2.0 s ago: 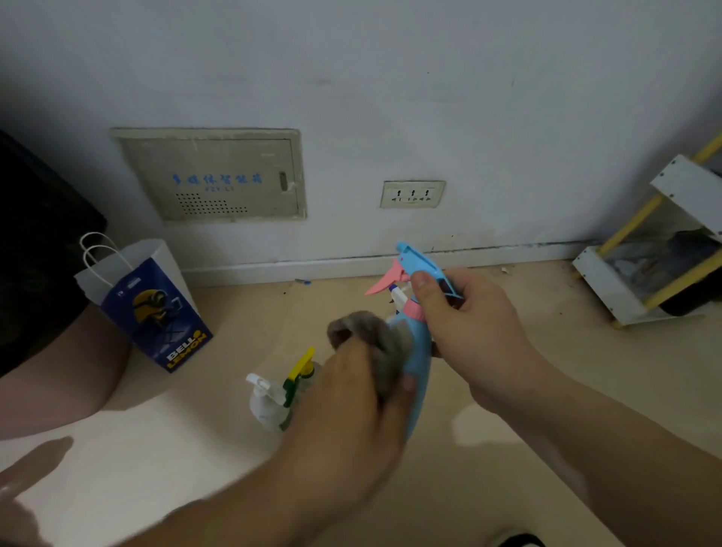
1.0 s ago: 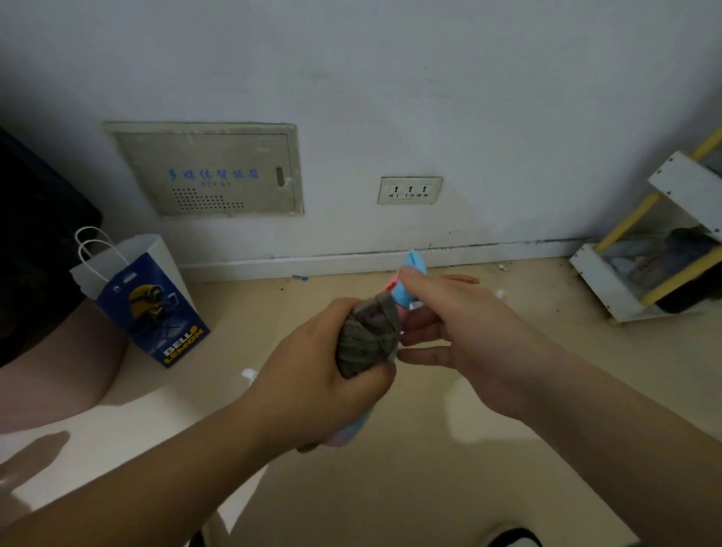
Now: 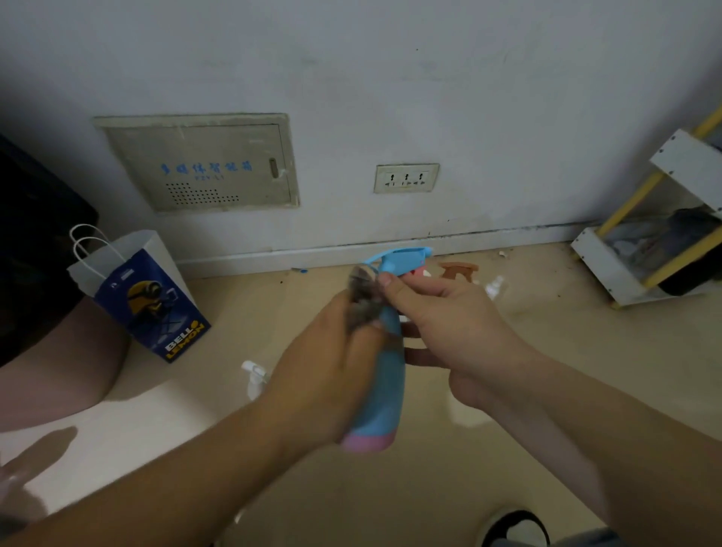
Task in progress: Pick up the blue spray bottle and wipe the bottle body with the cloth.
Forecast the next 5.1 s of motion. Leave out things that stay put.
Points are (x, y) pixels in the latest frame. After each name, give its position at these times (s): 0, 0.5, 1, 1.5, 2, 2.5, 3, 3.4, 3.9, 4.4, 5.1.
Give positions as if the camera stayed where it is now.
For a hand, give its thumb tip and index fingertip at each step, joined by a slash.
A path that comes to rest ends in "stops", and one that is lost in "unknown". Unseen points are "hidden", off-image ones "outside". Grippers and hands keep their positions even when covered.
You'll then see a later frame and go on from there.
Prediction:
blue spray bottle with pink trim: (385, 361) (366, 366) (351, 372) (364, 352) (349, 365) (380, 341) (376, 354) (366, 357) (407, 329) (370, 330) (395, 373)
gray-brown cloth: (361, 302) (350, 316) (319, 321) (330, 336) (319, 293) (323, 418) (321, 326) (321, 329) (329, 466) (353, 445) (332, 371)
left hand: (383, 320)/(392, 309) (392, 328)/(369, 306) (358, 293)/(373, 320) (330, 291)/(360, 325) (325, 279)/(351, 289) (334, 347)/(338, 366) (336, 280)/(336, 286) (342, 259)/(345, 281) (354, 362)/(361, 379) (323, 325)/(350, 360) (363, 287)/(361, 310)
right hand: (380, 275)/(368, 289) (376, 290)/(360, 306) (384, 260)/(371, 287) (392, 264)/(379, 286) (382, 272)/(367, 289) (421, 253)/(399, 261) (417, 257)/(398, 274) (396, 262)/(381, 282) (453, 252)/(431, 267) (421, 236)/(394, 242) (391, 287)/(380, 293)

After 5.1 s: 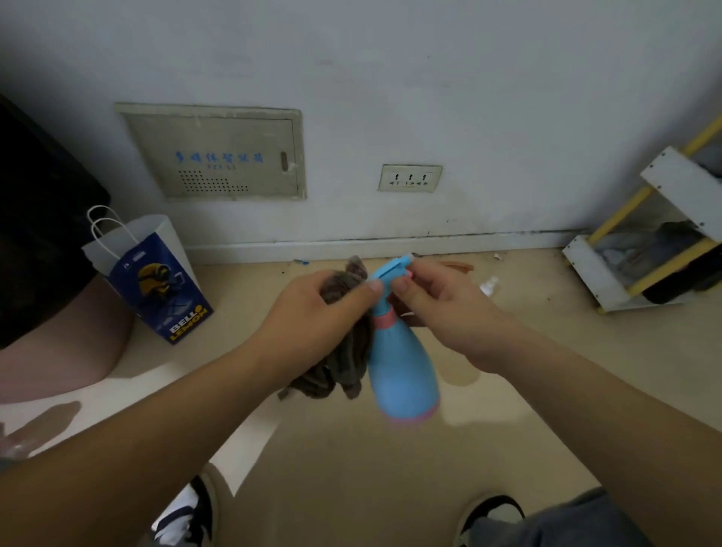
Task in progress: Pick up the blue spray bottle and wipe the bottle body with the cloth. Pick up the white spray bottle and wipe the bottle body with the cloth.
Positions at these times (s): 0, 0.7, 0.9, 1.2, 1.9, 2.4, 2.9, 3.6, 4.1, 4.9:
blue spray bottle with pink trim: (397, 355) (365, 330) (392, 290) (410, 268) (406, 273) (399, 275) (407, 279) (353, 339) (360, 340) hidden
white spray bottle with dark blue trigger: (384, 312) (384, 312) (384, 312) (384, 312) (384, 312) (384, 312) (384, 312) (384, 312) (384, 312) (388, 298)
gray-brown cloth: (342, 350) (318, 347) (296, 304) (338, 317) (335, 336) (325, 250) (395, 405) (319, 379) (335, 324) (358, 314)
left hand: (373, 276)/(370, 297) (339, 256)/(337, 278) (282, 227)/(291, 250) (324, 290)/(345, 302) (321, 308)/(341, 297) (337, 277)/(343, 239) (374, 358)/(399, 356) (321, 355)/(329, 362) (331, 321)/(336, 321) (352, 309)/(361, 304)
right hand: (396, 278)/(386, 284) (343, 313)/(346, 306) (412, 249)/(399, 266) (435, 239)/(409, 247) (432, 239)/(414, 249) (422, 245)/(410, 256) (431, 247)/(436, 246) (346, 334)/(351, 327) (344, 363)/(343, 350) (389, 294)/(398, 290)

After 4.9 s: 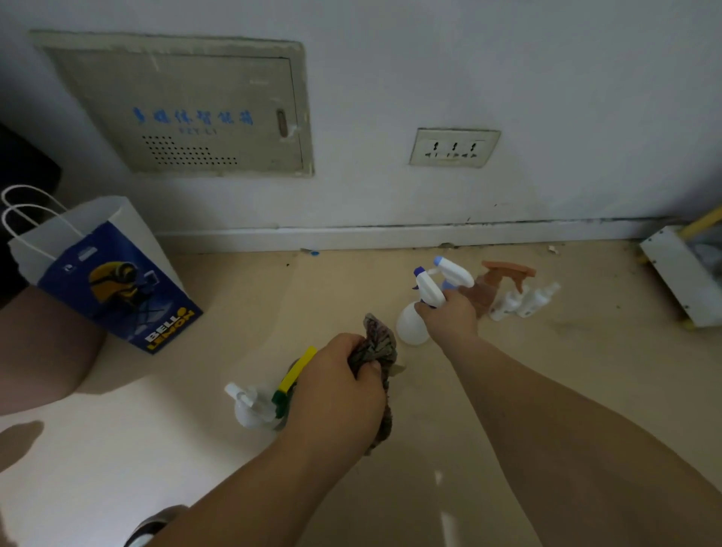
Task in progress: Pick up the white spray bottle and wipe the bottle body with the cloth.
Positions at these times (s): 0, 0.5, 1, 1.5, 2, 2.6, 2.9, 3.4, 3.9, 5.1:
white spray bottle with dark blue trigger: (419, 316) (424, 314) (434, 386) hidden hidden outside hidden hidden hidden (428, 485)
gray-brown cloth: (378, 361) (380, 355) (338, 403) outside (295, 520) (224, 404) (236, 406) (264, 418) (182, 353) (397, 355)
left hand: (369, 353)/(383, 344) (366, 347)/(386, 335) (307, 295)/(309, 291) (259, 437)/(298, 469) (315, 362)/(327, 389) (199, 259)/(223, 279) (220, 268)/(241, 282) (246, 284)/(265, 290) (175, 264)/(169, 234) (355, 380)/(369, 352)
right hand: (418, 305)/(430, 299) (436, 292)/(447, 292) (457, 244)/(461, 241) (415, 545)/(383, 530) (407, 386)/(375, 424) (408, 371)/(373, 396) (367, 431)/(360, 429) (392, 409)/(386, 332) (392, 401)/(389, 339) (393, 398)/(375, 393)

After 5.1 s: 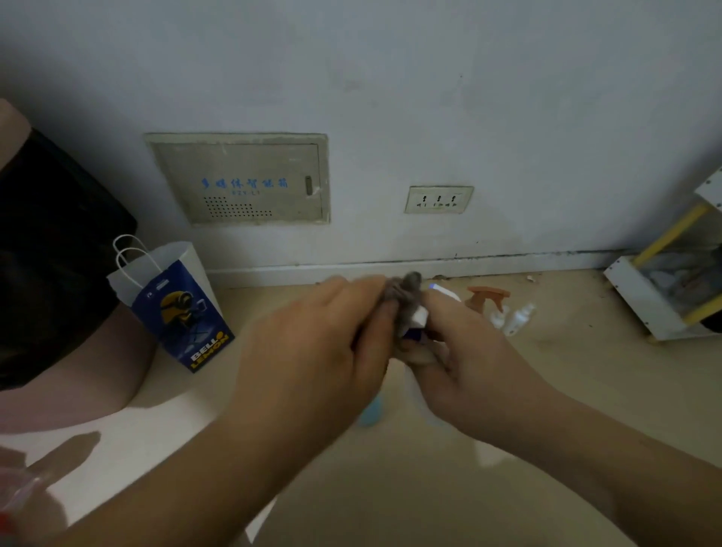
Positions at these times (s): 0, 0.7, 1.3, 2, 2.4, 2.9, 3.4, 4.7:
white spray bottle with dark blue trigger: (415, 324) (425, 424) (441, 453) (447, 452) (451, 452) (446, 443) (413, 379) (420, 326)
gray-brown cloth: (403, 299) (310, 322) (412, 337) (414, 321) (368, 387) (390, 330) (304, 315) (307, 342)
left hand: (387, 304)/(390, 304) (318, 255)/(306, 251) (429, 340)/(434, 309) (419, 352)/(424, 329) (356, 266)/(358, 295) (405, 321)/(396, 302) (279, 224)/(309, 256) (297, 265)/(320, 274)
right hand: (402, 340)/(392, 334) (408, 326)/(393, 341) (400, 366)/(409, 386) (403, 384)/(423, 403) (386, 369)/(384, 389) (389, 366)/(398, 387) (394, 360)/(383, 332) (433, 345)/(421, 311)

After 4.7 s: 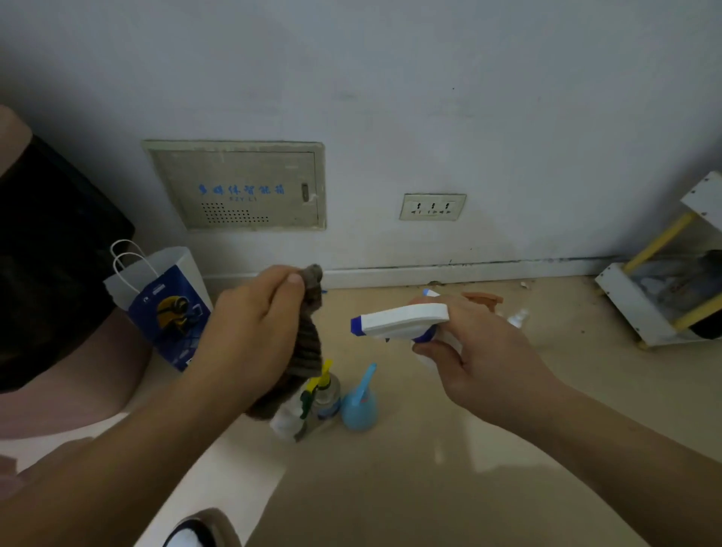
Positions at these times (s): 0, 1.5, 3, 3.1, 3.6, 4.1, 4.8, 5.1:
white spray bottle with dark blue trigger: (412, 329) hidden (413, 411) (419, 403) (412, 374) (425, 358) (408, 374) (395, 368)
gray-brown cloth: (301, 344) (394, 365) (382, 297) (355, 341) (378, 360) (366, 357) (397, 310) (375, 307)
left hand: (291, 268)/(314, 277) (384, 311)/(384, 343) (372, 297)/(387, 287) (341, 273)/(354, 286) (447, 403)/(408, 369) (371, 289)/(376, 318) (389, 323)/(410, 322) (362, 312)/(389, 306)
right hand: (424, 347)/(413, 314) (411, 381)/(399, 366) (400, 349)/(388, 348) (406, 341)/(394, 336) (417, 318)/(398, 296) (451, 280)/(435, 284) (426, 289)/(400, 297) (423, 294)/(401, 302)

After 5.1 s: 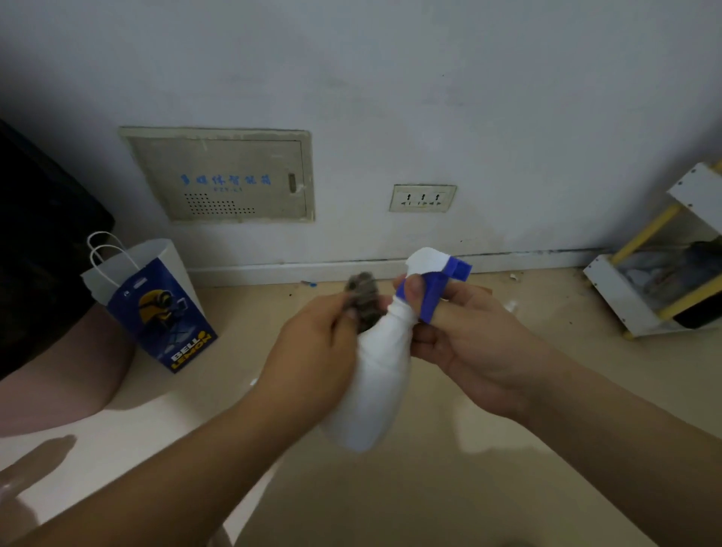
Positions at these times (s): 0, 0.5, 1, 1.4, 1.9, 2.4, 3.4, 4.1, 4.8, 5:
white spray bottle with dark blue trigger: (381, 361) (389, 364) (396, 367) (384, 386) (388, 390) (382, 376) (423, 294) (428, 323) (412, 350) (411, 339)
gray-brown cloth: (362, 299) (360, 321) (386, 308) (366, 342) (362, 343) (374, 353) (429, 387) (373, 413) (355, 354) (344, 360)
left hand: (348, 304)/(377, 298) (341, 312)/(351, 335) (395, 321)/(401, 326) (419, 350)/(402, 335) (414, 375)/(417, 345) (398, 363)/(398, 332) (412, 397)/(407, 314) (365, 367)/(376, 387) (424, 421)/(400, 364) (397, 400)/(400, 360)
right hand: (410, 285)/(388, 294) (420, 280)/(399, 286) (406, 298)/(398, 292) (371, 318)/(371, 296) (399, 320)/(382, 301) (379, 318)/(376, 294) (398, 292)/(393, 296) (470, 250)/(461, 269) (429, 275)/(409, 280) (438, 260)/(411, 271)

